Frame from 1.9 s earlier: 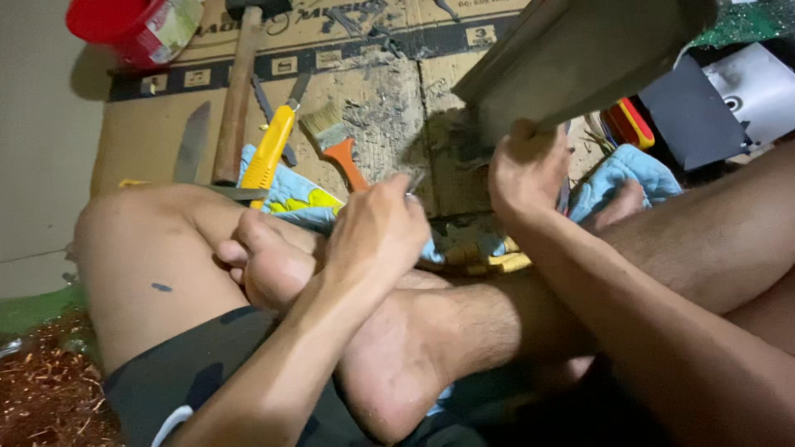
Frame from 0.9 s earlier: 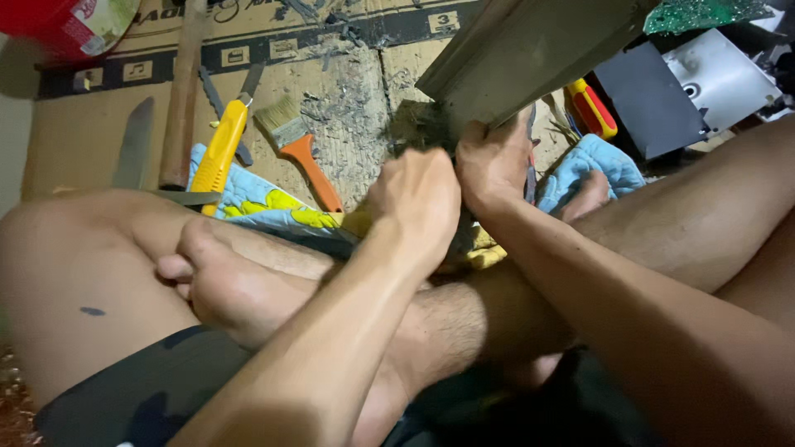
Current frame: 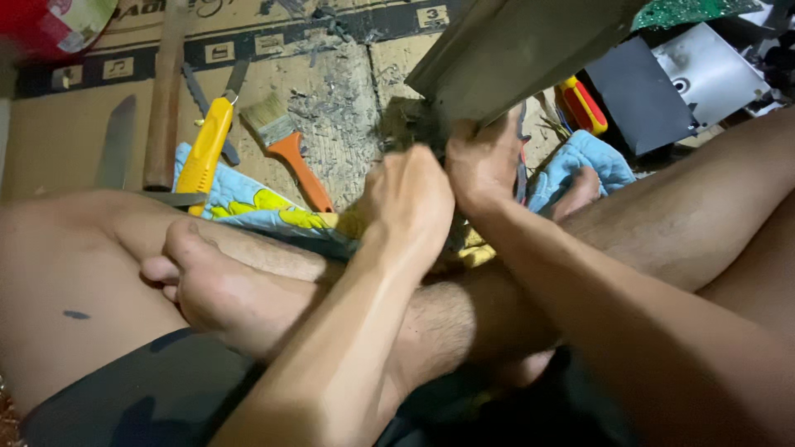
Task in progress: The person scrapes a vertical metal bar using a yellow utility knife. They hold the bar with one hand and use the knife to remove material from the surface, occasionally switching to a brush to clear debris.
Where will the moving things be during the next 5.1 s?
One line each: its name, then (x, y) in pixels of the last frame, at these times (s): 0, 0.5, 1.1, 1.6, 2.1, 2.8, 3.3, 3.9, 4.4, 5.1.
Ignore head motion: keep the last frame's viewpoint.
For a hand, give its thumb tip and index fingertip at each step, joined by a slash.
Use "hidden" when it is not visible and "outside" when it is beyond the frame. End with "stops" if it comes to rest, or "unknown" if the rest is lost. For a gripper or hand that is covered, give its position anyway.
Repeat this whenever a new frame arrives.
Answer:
left hand: (428, 189)/(429, 196) (436, 179)/(438, 188) (437, 168)/(440, 182) (416, 187)/(428, 195) (420, 163)/(424, 173) (434, 179)/(431, 190) (431, 171)/(434, 170) (428, 163)/(441, 163) (426, 149)/(433, 147) (419, 166)/(430, 173)
right hand: (466, 112)/(473, 99) (472, 114)/(491, 93) (469, 116)/(481, 99) (468, 115)/(489, 96) (463, 127)/(488, 108) (462, 115)/(483, 122) (465, 127)/(482, 111) (470, 127)/(481, 112) (466, 125)/(487, 117) (466, 123)/(484, 108)

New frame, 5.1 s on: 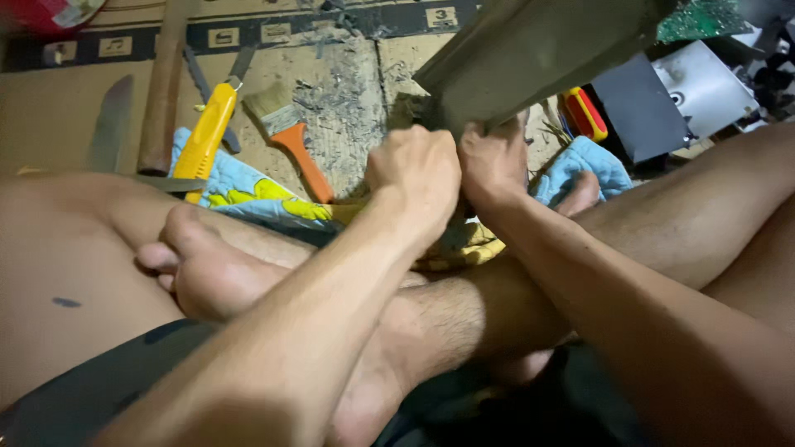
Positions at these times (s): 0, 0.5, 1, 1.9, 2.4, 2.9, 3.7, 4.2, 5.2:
left hand: (426, 164)/(435, 172) (426, 125)/(421, 136) (434, 166)/(439, 178) (431, 159)/(434, 170) (429, 170)/(430, 188) (434, 167)/(437, 180) (439, 143)/(429, 153) (440, 155)/(453, 161) (440, 151)/(448, 152)
right hand: (474, 125)/(491, 111) (479, 123)/(495, 126) (478, 125)/(490, 118) (473, 124)/(484, 153) (475, 122)/(483, 151) (467, 121)/(485, 130) (472, 147)/(483, 155) (479, 129)/(485, 155) (486, 117)/(495, 142)

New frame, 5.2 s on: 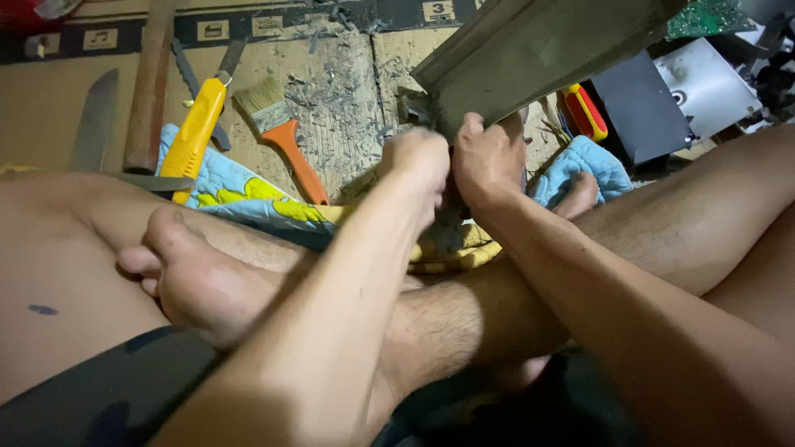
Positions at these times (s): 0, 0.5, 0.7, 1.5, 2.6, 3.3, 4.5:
long grey metal channel: (528, 53) (526, 53) (526, 54) (526, 56) (515, 63) (517, 60) (523, 54)
left hand: (432, 144)/(440, 146) (426, 132)/(442, 142) (431, 118)/(439, 130) (431, 119)/(444, 128) (433, 118)/(426, 129) (404, 172)/(408, 187) (408, 167)/(405, 177)
right hand: (479, 109)/(489, 135) (472, 109)/(482, 138) (470, 120)/(478, 146) (475, 115)/(481, 144) (472, 117)/(485, 109) (471, 110)/(486, 113) (471, 119)/(484, 117)

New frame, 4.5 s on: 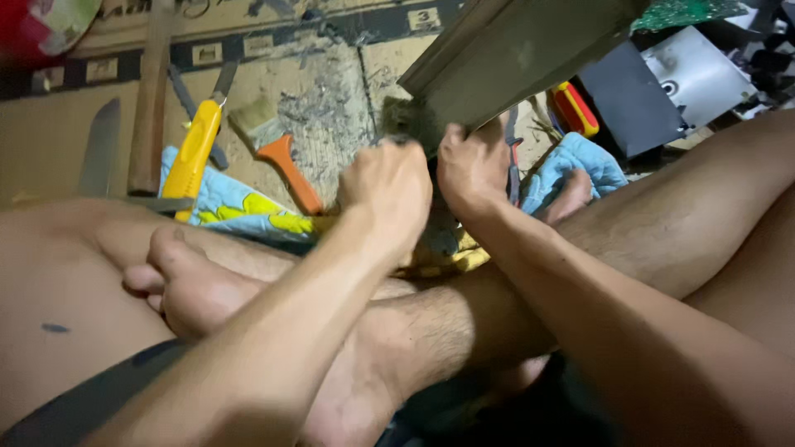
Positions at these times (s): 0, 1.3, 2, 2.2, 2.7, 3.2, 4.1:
long grey metal channel: (512, 58) (414, 97) (413, 98) (413, 97) (413, 94) (418, 88) (420, 87)
left hand: (403, 176)/(402, 186) (352, 162)/(367, 169) (342, 168)/(369, 166) (326, 164)/(367, 172) (325, 170)/(370, 169) (350, 171)/(383, 160) (339, 180)/(378, 169)
right hand: (464, 125)/(478, 122) (428, 122)/(436, 97) (439, 130)/(432, 98) (433, 123)/(430, 104) (430, 123)/(435, 106) (437, 131)/(429, 108) (448, 129)/(430, 110)

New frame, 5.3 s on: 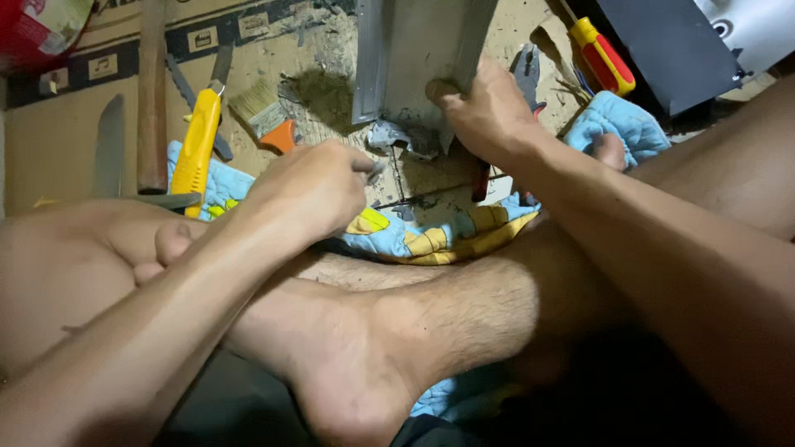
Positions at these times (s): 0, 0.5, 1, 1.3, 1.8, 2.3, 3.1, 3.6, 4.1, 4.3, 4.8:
long grey metal channel: (420, 57) (420, 46) (416, 61) (410, 70) (414, 68) (413, 66) (346, 60) (354, 74) (347, 85) (351, 89) (348, 82)
small metal scraping blade: (375, 171) (376, 143) (384, 138) (370, 139) (388, 140) (378, 139) (331, 186) (343, 193) (340, 197) stops
left hand: (338, 192)/(377, 175) (356, 154)/(369, 169) (349, 163)/(384, 140) (331, 172)/(350, 149) (352, 171)/(387, 146) (341, 168)/(373, 149) (302, 203)/(316, 210) (314, 215)/(336, 219) (315, 211)/(341, 220) (318, 223)/(342, 229) (320, 227)/(345, 222)
right hand: (445, 102)/(440, 86) (438, 127)/(437, 110) (432, 125)/(448, 113) (437, 128)/(434, 114) (450, 114)/(449, 124) (453, 116)/(458, 117) (381, 169)/(396, 141) (384, 169)/(401, 153) (382, 162)/(395, 146) (381, 169)/(397, 151) (381, 162)/(392, 138)

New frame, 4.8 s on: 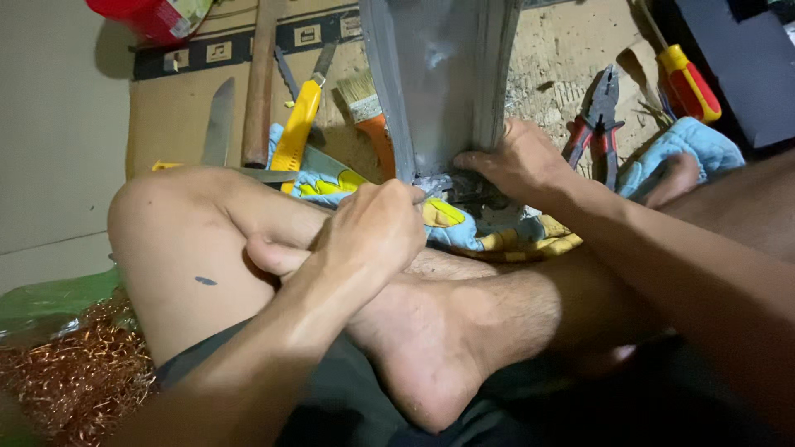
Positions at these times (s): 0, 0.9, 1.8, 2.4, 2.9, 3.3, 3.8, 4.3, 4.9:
left hand: (406, 210)/(424, 209) (417, 201)/(429, 203) (429, 209)/(433, 207) (431, 204)/(434, 210) (431, 211)/(428, 209) (424, 209)/(429, 212) (421, 216)/(432, 228) (423, 218)/(433, 220) (426, 216)/(431, 216)

